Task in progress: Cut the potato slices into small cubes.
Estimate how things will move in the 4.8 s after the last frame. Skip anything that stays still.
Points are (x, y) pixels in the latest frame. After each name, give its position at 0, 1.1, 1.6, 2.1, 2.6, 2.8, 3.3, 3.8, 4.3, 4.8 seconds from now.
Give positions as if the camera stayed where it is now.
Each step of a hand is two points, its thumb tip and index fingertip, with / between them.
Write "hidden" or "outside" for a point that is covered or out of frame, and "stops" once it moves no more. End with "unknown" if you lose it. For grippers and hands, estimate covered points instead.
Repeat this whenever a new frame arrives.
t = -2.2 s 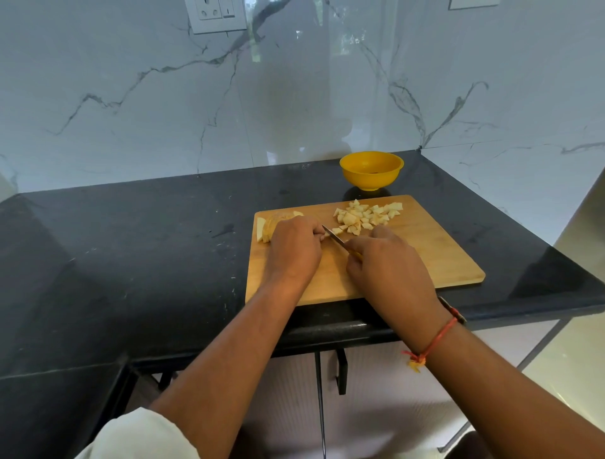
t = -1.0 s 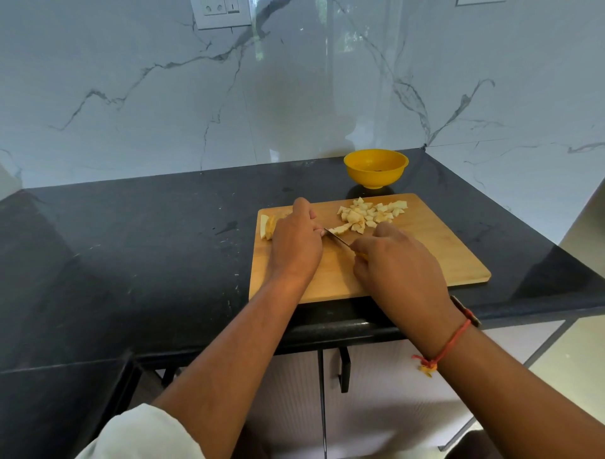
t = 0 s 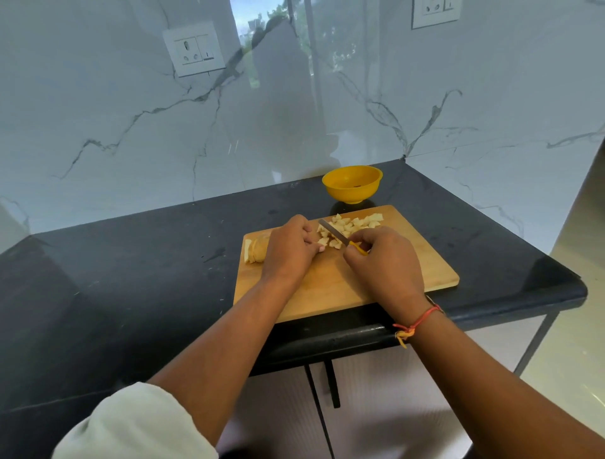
small knife with yellow handle: (346, 241) (332, 252) (332, 251) (335, 251) (334, 252) (334, 252) (330, 255) (332, 262) (336, 252) (323, 259)
thin potato strip: hidden (281, 269) (277, 259) (305, 252) (310, 253) (310, 252) (306, 253) (306, 252) (307, 252) (301, 253)
left hand: (324, 242)/(316, 232) (282, 273)/(282, 265) (277, 260)/(283, 255) (310, 252)/(310, 238) (312, 248)/(315, 238) (312, 247)/(313, 240) (307, 247)/(311, 247) (307, 248)/(310, 255) (305, 247)/(309, 252) (305, 249)/(302, 244)
right hand: (348, 241)/(349, 232) (334, 252)/(336, 242) (334, 250)/(336, 241) (336, 249)/(337, 240) (335, 250)/(335, 239) (335, 251)/(334, 237) (331, 253)/(329, 243) (336, 259)/(328, 252) (342, 253)/(334, 243) (324, 256)/(318, 247)

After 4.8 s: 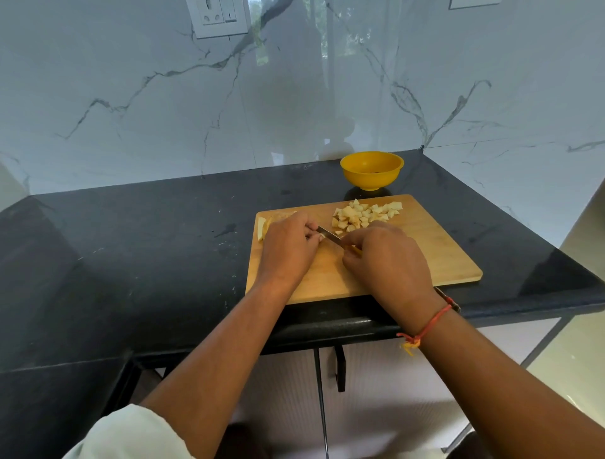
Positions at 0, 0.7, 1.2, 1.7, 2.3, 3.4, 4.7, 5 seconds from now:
small knife with yellow handle: (342, 243) (354, 240) (342, 244) (352, 242) (339, 244) (340, 248) (351, 246) (341, 253)
left hand: (322, 232)/(320, 227) (322, 230)/(324, 229) (321, 231)/(322, 226) (322, 229)/(319, 228) (318, 230)/(319, 227) (314, 230)/(314, 228) (321, 230)/(320, 224) (297, 216)/(300, 210)
right hand: (343, 241)/(337, 231) (359, 243)/(353, 230) (343, 242)/(336, 233) (358, 246)/(349, 235) (340, 242)/(337, 228) (341, 249)/(337, 235) (354, 251)/(351, 238) (344, 257)/(340, 245)

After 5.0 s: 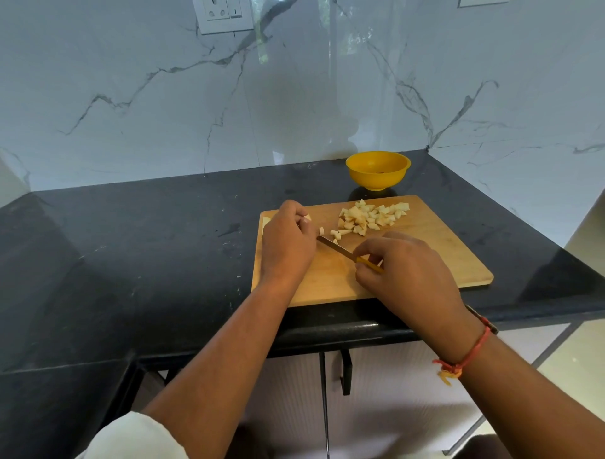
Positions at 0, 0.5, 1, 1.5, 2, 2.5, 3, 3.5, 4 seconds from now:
small knife with yellow handle: (349, 255) (360, 240) (346, 235) (349, 237) (349, 239) (354, 238) (351, 238) (357, 245) (357, 241)
thin potato strip: hidden hidden hidden (291, 242) (290, 246) (327, 233) stops
left hand: (303, 216)/(307, 210) (301, 217)/(303, 209) (288, 210)/(296, 205) (287, 237)/(288, 228) (290, 248)/(294, 242) (335, 231)/(336, 234) (332, 227)/(334, 229) (331, 230)/(333, 237) (326, 227)/(332, 229)
right hand: (352, 258)/(347, 246) (364, 240)/(362, 230) (351, 238)/(350, 228) (354, 237)/(354, 228) (355, 240)/(354, 233) (356, 237)/(355, 224) (348, 238)/(349, 234) (364, 240)/(353, 237) (358, 242)/(352, 227)

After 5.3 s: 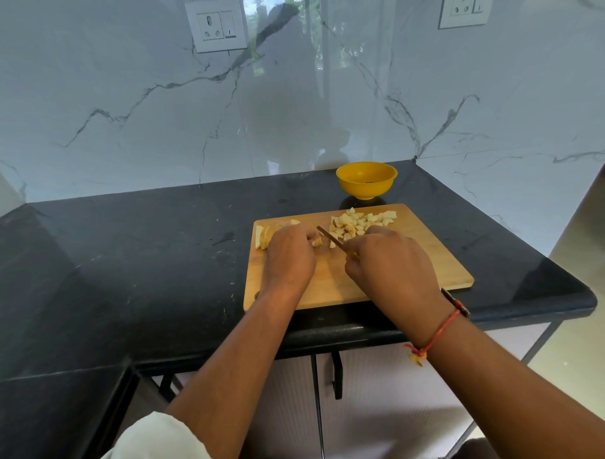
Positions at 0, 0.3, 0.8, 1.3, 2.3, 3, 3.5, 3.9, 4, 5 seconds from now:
small knife with yellow handle: (341, 246) (336, 251) (327, 250) (331, 253) (347, 245) (331, 240) (340, 236) (344, 231) (345, 231) (348, 226)
half-round potato slice: (295, 222) (295, 222) (295, 222) (295, 222) (295, 222) (295, 222) (295, 222) (303, 224) (305, 219) (313, 207)
left hand: (306, 234)/(316, 235) (309, 235)/(308, 225) (306, 232)/(303, 223) (306, 234)/(305, 224) (264, 221)/(268, 214) (252, 225)/(262, 218) (292, 221)/(287, 214) (308, 226)/(301, 217) (305, 220)/(303, 215) (297, 211)/(301, 202)
right hand: (347, 245)/(338, 239) (338, 247)/(333, 244) (332, 242)/(327, 248) (339, 249)/(334, 253) (348, 245)/(342, 234) (339, 239)/(334, 232) (345, 233)/(344, 225) (350, 229)/(348, 221) (350, 229)/(348, 222) (355, 226)/(354, 218)

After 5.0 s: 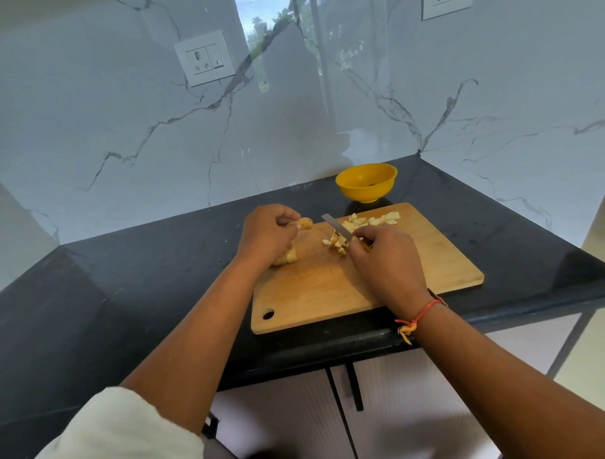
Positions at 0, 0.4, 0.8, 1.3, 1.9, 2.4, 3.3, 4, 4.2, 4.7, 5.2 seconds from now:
small knife with yellow handle: (347, 235) (345, 238) (339, 241) (343, 264) (333, 263) (341, 271) (344, 254) (325, 261) (328, 266) (337, 264) (328, 265)
half-round potato slice: (302, 223) (315, 264) (315, 259) (316, 260) (316, 260) (317, 259) (315, 258) (312, 262) stops
left hand: (296, 225)/(299, 215) (310, 253)/(309, 255) (321, 260)/(316, 253) (312, 258)/(316, 248) (315, 257)/(315, 249) (315, 255)/(314, 250) (315, 256)/(314, 248) (313, 257)/(315, 252) (314, 256)/(314, 254) (314, 257)/(312, 254) (310, 257)/(309, 251)
right hand: (354, 234)/(353, 225) (350, 236)/(351, 228) (344, 240)/(345, 232) (347, 264)/(344, 261) (335, 262)/(330, 259) (348, 292)/(342, 272) (346, 252)/(341, 242) (329, 258)/(327, 261) (331, 263)/(330, 265) (344, 276)/(341, 273) (333, 265)/(327, 265)

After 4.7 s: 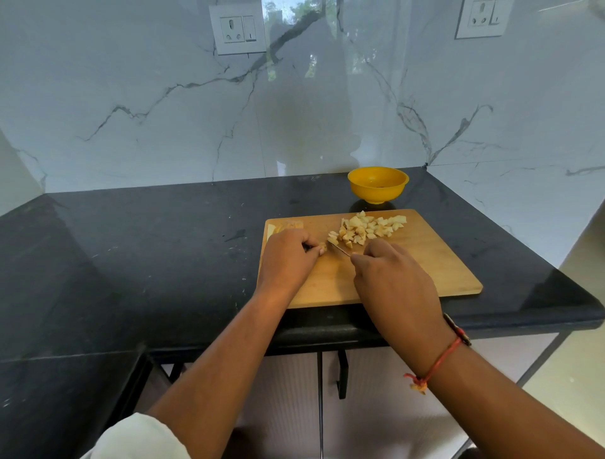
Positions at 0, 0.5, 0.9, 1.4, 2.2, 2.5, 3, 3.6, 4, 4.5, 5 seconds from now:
small knife with yellow handle: (348, 255) (337, 254) (337, 258) (349, 253) (334, 255) (341, 256) (340, 257) (337, 262) (344, 257) (352, 248) (365, 259)
right hand: (353, 267)/(350, 263) (343, 255)/(336, 254) (340, 263)/(333, 261) (353, 258)/(350, 252) (338, 255)/(333, 255) (352, 265)/(346, 262) (344, 260)/(340, 255) (346, 266)/(340, 267) (347, 259)/(343, 247) (352, 248)/(351, 237) (372, 258)/(369, 249)

